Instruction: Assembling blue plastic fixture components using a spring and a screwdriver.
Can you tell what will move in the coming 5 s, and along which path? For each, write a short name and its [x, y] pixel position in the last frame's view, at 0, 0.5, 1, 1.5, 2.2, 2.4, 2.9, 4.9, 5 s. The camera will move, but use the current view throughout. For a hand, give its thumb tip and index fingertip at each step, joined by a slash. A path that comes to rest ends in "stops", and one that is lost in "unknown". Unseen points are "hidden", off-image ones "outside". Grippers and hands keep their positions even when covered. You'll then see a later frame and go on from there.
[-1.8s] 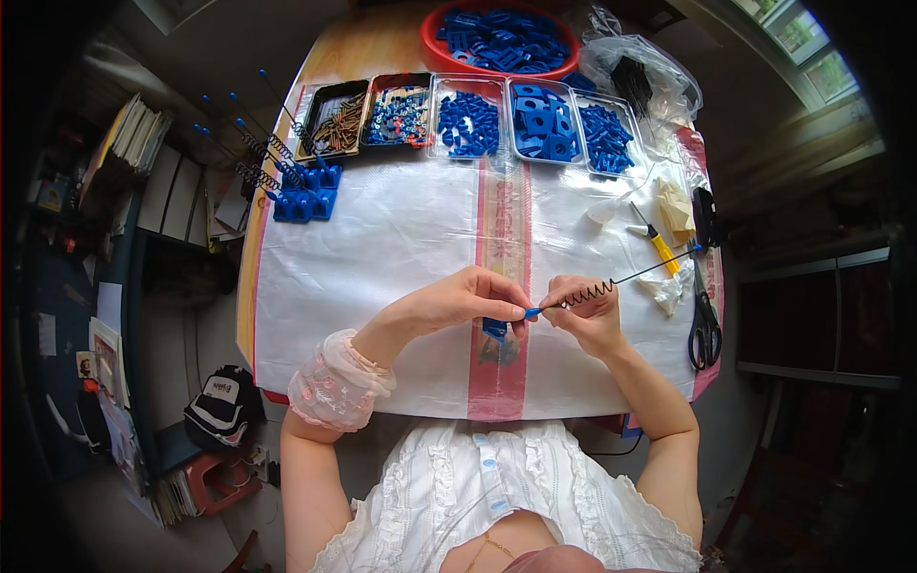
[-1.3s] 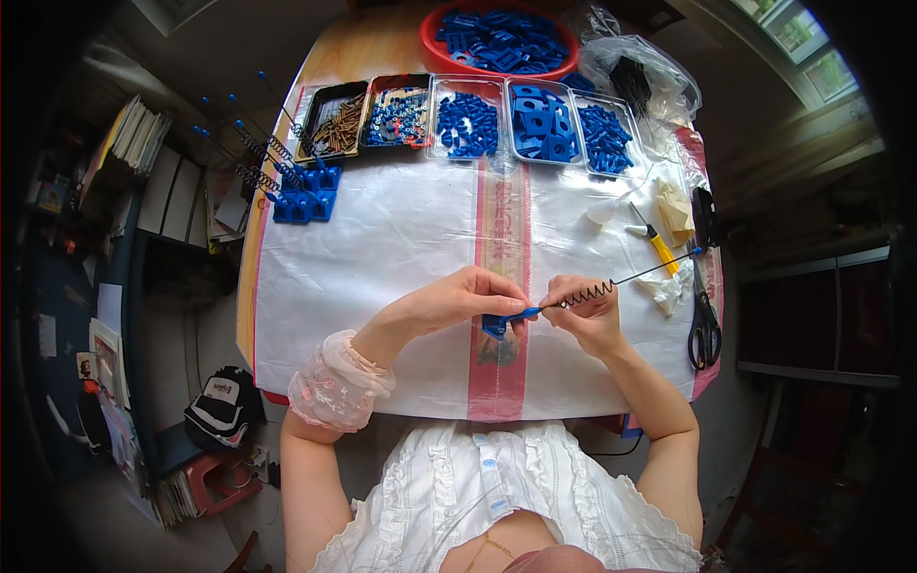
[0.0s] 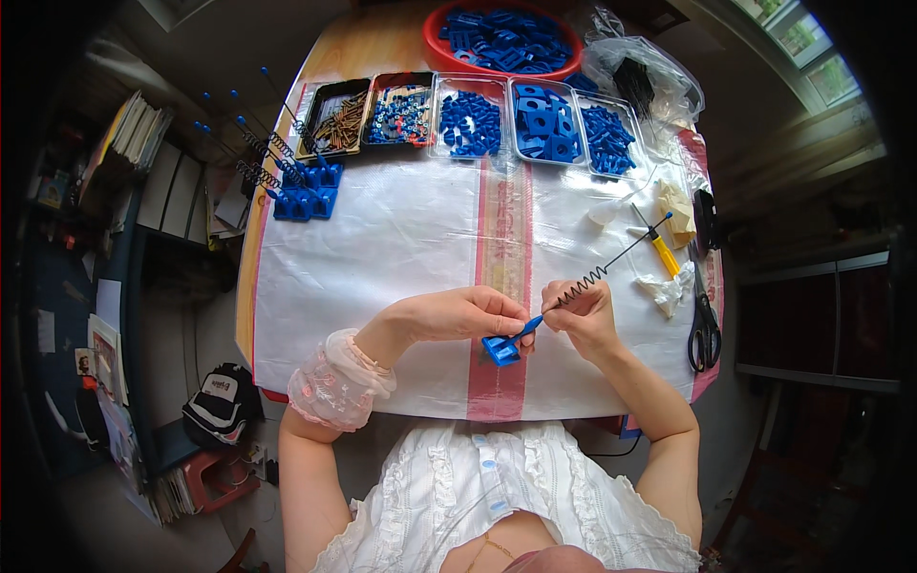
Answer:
black spring rod with blue base: [577, 289] [576, 288] [579, 284] [580, 279] [579, 263] [580, 270] stops
black spring rod with blue base: [285, 166] [285, 166] [285, 166] [280, 164] [367, 197] [411, 217] [439, 239] stops
left hand: [525, 324]/[532, 344] [524, 327]/[532, 345] [512, 303]/[522, 288] [301, 185]/[285, 177] [377, 202]/[397, 203] [425, 229]/[443, 233] [450, 255]/[467, 258] [461, 250]/[456, 269] [460, 250]/[455, 269]
right hand: [540, 317]/[548, 313] [536, 321]/[537, 316] [541, 310]/[535, 305] [547, 293]/[547, 290] stops

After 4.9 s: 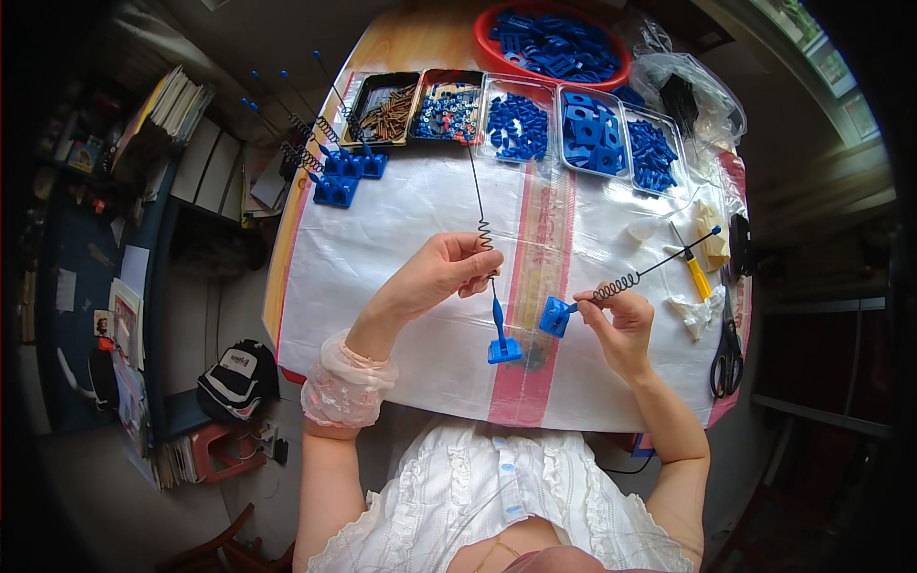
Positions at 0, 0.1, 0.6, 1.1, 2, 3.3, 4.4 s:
black spring rod with blue base: [615, 288] [613, 287] [604, 293] [585, 299] [580, 290] [584, 283] [585, 294]
black spring rod with blue base: [486, 241] [486, 240] [536, 286] [537, 261] [544, 279] stops
left hand: [501, 252]/[494, 270] [500, 252]/[493, 270] [538, 306]/[531, 292] [538, 282]/[530, 267] [536, 293]/[532, 281] [549, 314]/[552, 279] [550, 315]/[552, 279]
right hand: [581, 305]/[578, 298] [580, 306]/[578, 299] [574, 310]/[574, 305] [562, 314]/[564, 307] [562, 300]/[568, 297] [562, 294]/[564, 286] [546, 298]/[545, 275]

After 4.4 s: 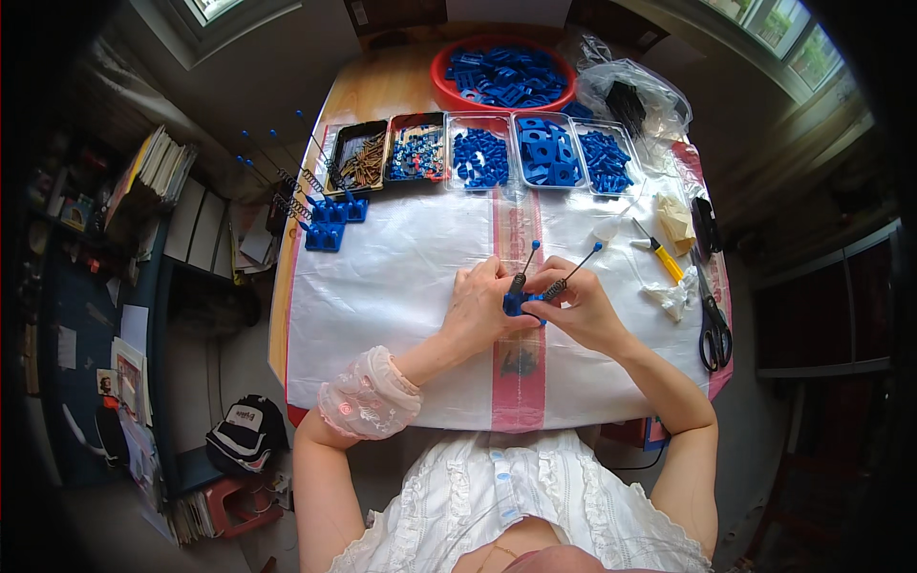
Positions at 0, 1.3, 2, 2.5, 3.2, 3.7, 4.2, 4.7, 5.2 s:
black spring rod with blue base: [555, 289] [412, 33] [416, 45] [414, 45] [393, 33] stops
black spring rod with blue base: [517, 284] [372, 20] [389, 33] [382, 37] stops
black spring rod with blue base: [332, 170] [332, 170] [332, 170] [332, 170] [332, 170] [330, 173] [329, 159] [389, 38] [405, 51]
black spring rod with blue base: [311, 180] [311, 180] [311, 180] [311, 180] [311, 180] [311, 180] [318, 160] [371, 38] [386, 50]
left hand: [534, 323]/[531, 290] [460, 211]/[471, 212] [479, 221]/[474, 220] [479, 222]/[473, 219] [480, 225]/[470, 219] [481, 227]/[473, 228] [484, 225]/[475, 219] stops
right hand: [527, 305]/[522, 285] [399, 54]/[402, 52] [403, 60]/[405, 56] [404, 67]/[402, 55] [383, 110]/[380, 100] [321, 201]/[324, 182] [327, 192]/[339, 185] [377, 60]/[380, 59] [396, 70]/[396, 65]

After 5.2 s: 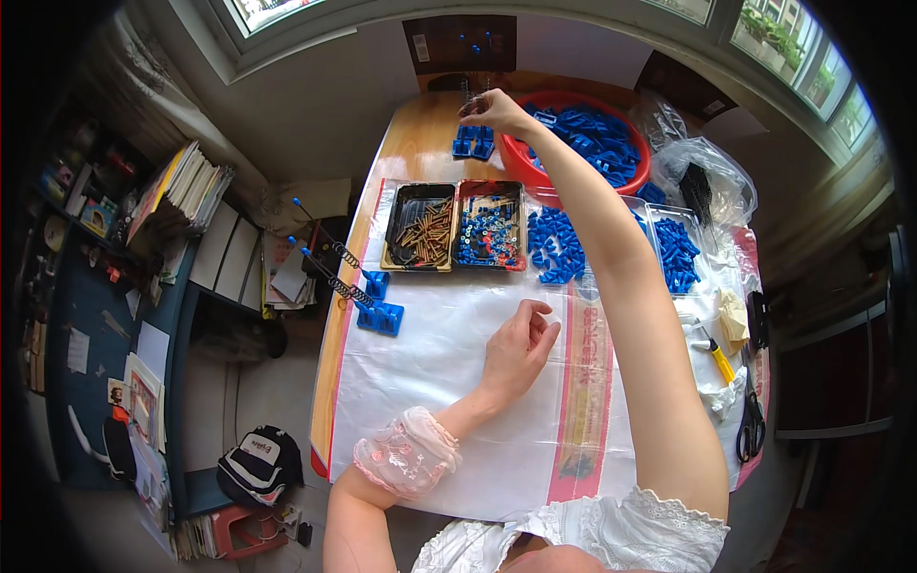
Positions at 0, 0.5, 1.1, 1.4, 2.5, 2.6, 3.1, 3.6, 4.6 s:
black spring rod with blue base: [345, 255] [345, 255] [345, 255] [345, 255] [345, 255] [345, 255] [341, 244] [351, 226] [376, 281]
right hand: [460, 122]/[460, 115] [472, 126]/[472, 115] [479, 121]/[491, 116] [470, 151]/[474, 140] [406, 199]/[398, 190] [386, 239]/[373, 218] [340, 253]/[348, 245] [352, 237]/[360, 229] [357, 298]/[368, 282]

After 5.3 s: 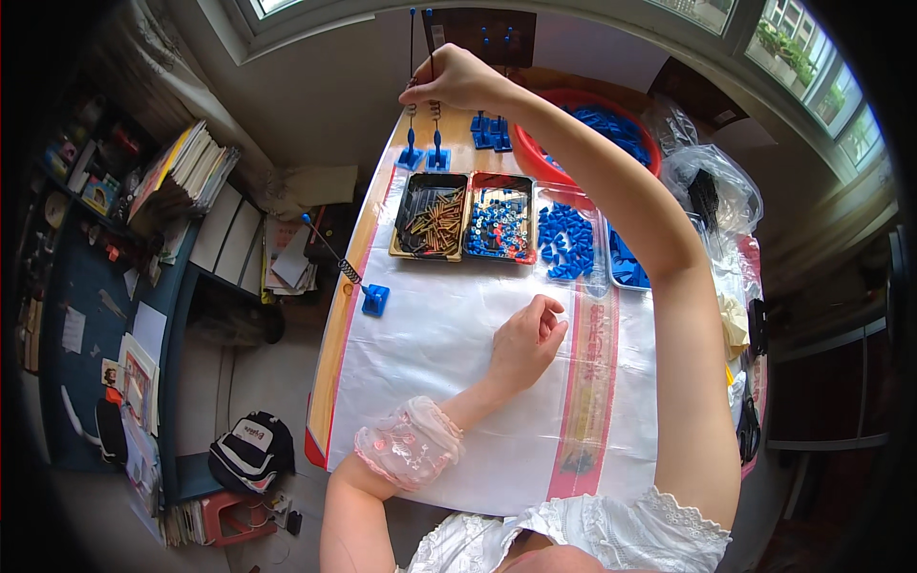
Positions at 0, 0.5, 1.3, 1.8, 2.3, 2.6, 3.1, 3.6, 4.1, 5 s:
black spring rod with blue base: [434, 103] [448, 87] [460, 86] [460, 86] [459, 89] [454, 89] [472, 92] stops
black spring rod with blue base: [411, 103] [433, 84] [447, 84] stops
left hand: [563, 324]/[556, 314] [563, 327]/[558, 316] [564, 327]/[559, 316] [564, 327]/[558, 316] [564, 326]/[558, 315] [562, 326]/[556, 315] [559, 324]/[554, 311] [559, 319]/[552, 307] [559, 318]/[551, 304] [363, 308]/[353, 294]
right hand: [403, 102]/[412, 97] [422, 87]/[437, 80] [449, 82]/[449, 72] [443, 71]/[451, 61] [444, 67]/[448, 58] [438, 59]/[444, 48] [464, 35]/[469, 19] [583, 372]/[574, 372] [609, 410]/[603, 410] [607, 412]/[597, 413]

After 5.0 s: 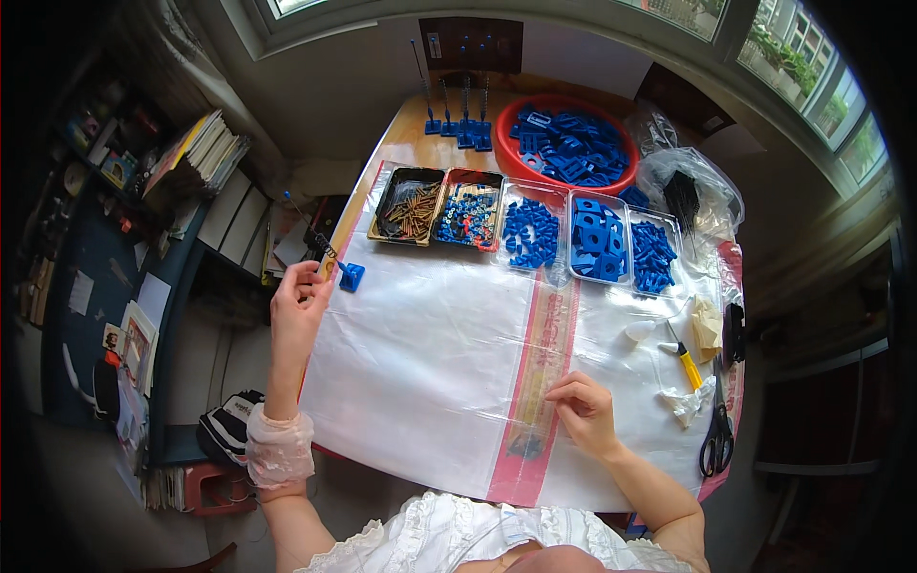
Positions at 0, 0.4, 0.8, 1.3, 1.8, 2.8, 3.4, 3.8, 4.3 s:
black spring rod with blue base: [327, 249] [322, 232] [376, 100] [411, 96] [415, 96] [378, 95] [391, 95] stops
left hand: [335, 281]/[328, 269] [335, 244]/[338, 239] [383, 122]/[384, 118] [415, 115]/[414, 112] [435, 128]/[429, 122] [385, 114]/[379, 110] [401, 115]/[395, 110] [408, 121]/[398, 123] [486, 134]/[476, 130]

